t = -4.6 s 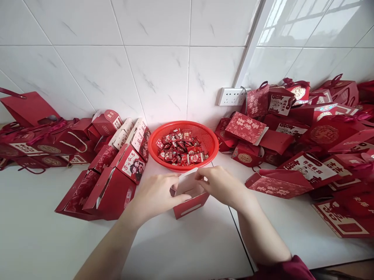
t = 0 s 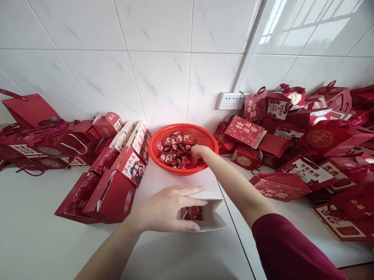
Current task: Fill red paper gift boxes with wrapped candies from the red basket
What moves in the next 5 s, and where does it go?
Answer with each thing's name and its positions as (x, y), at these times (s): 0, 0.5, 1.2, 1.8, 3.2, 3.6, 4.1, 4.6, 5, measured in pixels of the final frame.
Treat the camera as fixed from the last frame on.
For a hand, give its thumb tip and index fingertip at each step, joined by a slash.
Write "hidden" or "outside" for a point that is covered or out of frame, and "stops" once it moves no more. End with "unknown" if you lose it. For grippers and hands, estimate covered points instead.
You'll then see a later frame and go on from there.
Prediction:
red gift box with window: (203, 211) (180, 192) (182, 198) (182, 198) (180, 188) (180, 190) (185, 192) stops
red and white candy packet: (194, 212) hidden hidden hidden hidden hidden (179, 196) stops
orange-red candy with gold lettering: hidden (191, 157) (181, 170) (181, 172) hidden hidden (189, 194) stops
left hand: (200, 234)/(210, 205) (177, 179)/(181, 177) (180, 178)/(176, 187) (175, 177)/(175, 187) (171, 183)/(168, 183) (172, 178)/(169, 183) (176, 203)/(175, 196) (175, 200)/(175, 196) (176, 199)/(176, 195)
right hand: (193, 160)/(194, 156) (193, 158)/(189, 157) (186, 172)/(185, 175) (188, 171)/(187, 177) (193, 170)/(189, 172) (201, 162)/(198, 165) (196, 152)/(195, 157) (193, 161)/(182, 157) (193, 159)/(185, 156)

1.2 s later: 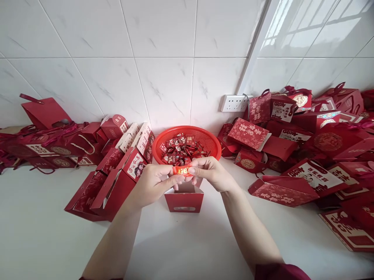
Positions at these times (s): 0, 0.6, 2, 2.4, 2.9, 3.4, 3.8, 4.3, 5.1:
red gift box with window: (184, 198) (184, 198) (182, 188) (182, 190) (188, 192) (188, 191) (188, 191) (187, 192) (190, 202)
orange-red candy with gold lettering: (183, 170) (183, 172) hidden hidden (191, 194) (190, 194) (190, 194) (190, 194) hidden
left hand: (182, 178)/(179, 186) (178, 177)/(178, 186) (174, 183)/(171, 183) (175, 178)/(172, 183) (178, 202)/(177, 196) (178, 199)/(178, 196) (178, 198)/(178, 195) (178, 199)/(178, 196) (191, 170)/(187, 165)
right hand: (188, 172)/(187, 175) (190, 171)/(190, 177) (195, 171)/(191, 173) (203, 163)/(200, 166) (199, 153)/(197, 159) (196, 163)/(185, 158) (196, 161)/(188, 158) (196, 163)/(191, 164) (199, 172)/(202, 158)

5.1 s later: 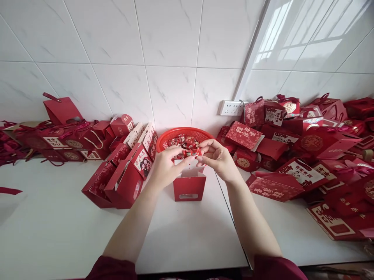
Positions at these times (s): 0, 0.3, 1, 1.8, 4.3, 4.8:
red gift box with window: (189, 184) (189, 184) (197, 203) (197, 183) (197, 187) (197, 188)
shiny red wrapped candy: (192, 152) (195, 163) (221, 191) hidden hidden hidden
left hand: (192, 157)/(189, 154) (197, 167)/(195, 167) (192, 216)/(186, 213) (189, 184)/(186, 186) (187, 194)/(189, 182) (188, 194)/(189, 183)
right hand: (199, 158)/(201, 149) (199, 167)/(194, 161) (228, 193)/(228, 186) (230, 176)/(223, 172) (179, 158)/(170, 154) (178, 159)/(171, 156)

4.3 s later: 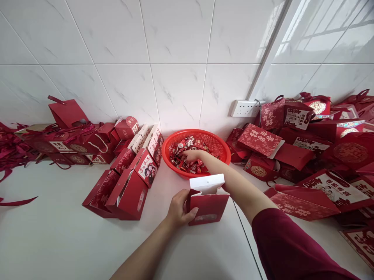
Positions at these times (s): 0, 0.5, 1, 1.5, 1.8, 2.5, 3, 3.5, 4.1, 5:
red gift box with window: (208, 202) (208, 203) (209, 204) (209, 203) (208, 205) (209, 200) (205, 195) (206, 197) (206, 193) (207, 194)
red candy with round white emblem: hidden hidden hidden hidden hidden (212, 158) (218, 163) (216, 168) (214, 169) hidden
left hand: (197, 208)/(198, 193) (198, 208)/(198, 194) (199, 210)/(200, 195) (199, 210)/(200, 194) (199, 211)/(200, 195) (205, 213)/(204, 192) (193, 191)/(198, 187) (194, 192)/(199, 189) (193, 195)/(195, 188) (194, 195)/(196, 189)
right hand: (186, 164)/(177, 159) (185, 166)/(178, 162) (184, 164)/(178, 158) (177, 162)/(178, 161) (189, 165)/(188, 165) (214, 156)/(211, 158) (222, 161)/(218, 159) (220, 165)/(216, 163) (220, 163)/(216, 164) (215, 174)/(209, 178)

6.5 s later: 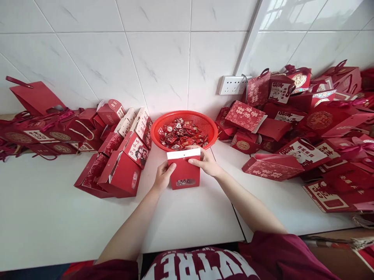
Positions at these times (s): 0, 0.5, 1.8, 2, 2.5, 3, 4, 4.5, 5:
red gift box with window: (185, 170) (185, 173) (181, 179) (186, 189) (184, 182) (182, 178) (163, 196) (119, 219) (52, 254)
left hand: (175, 164)/(178, 161) (174, 162)/(177, 162) (179, 166)/(176, 165) (182, 162)/(179, 162) (181, 172)/(183, 171) (175, 165)/(179, 164) (152, 202)/(153, 204) unknown
right hand: (189, 160)/(186, 149) (191, 160)/(186, 158) (189, 168)/(182, 164) (191, 165)/(184, 160) (186, 172)/(184, 173) (187, 163)/(183, 167) (178, 184)/(176, 182) (179, 182)/(176, 183) (179, 181)/(176, 183)

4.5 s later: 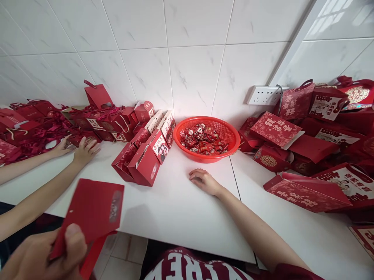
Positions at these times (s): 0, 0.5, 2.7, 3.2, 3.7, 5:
red gift box with window: (142, 195) (97, 205) (114, 187) stops
red floral gift box: (305, 193) (305, 193) (305, 193) (305, 193) (305, 193) (226, 184)

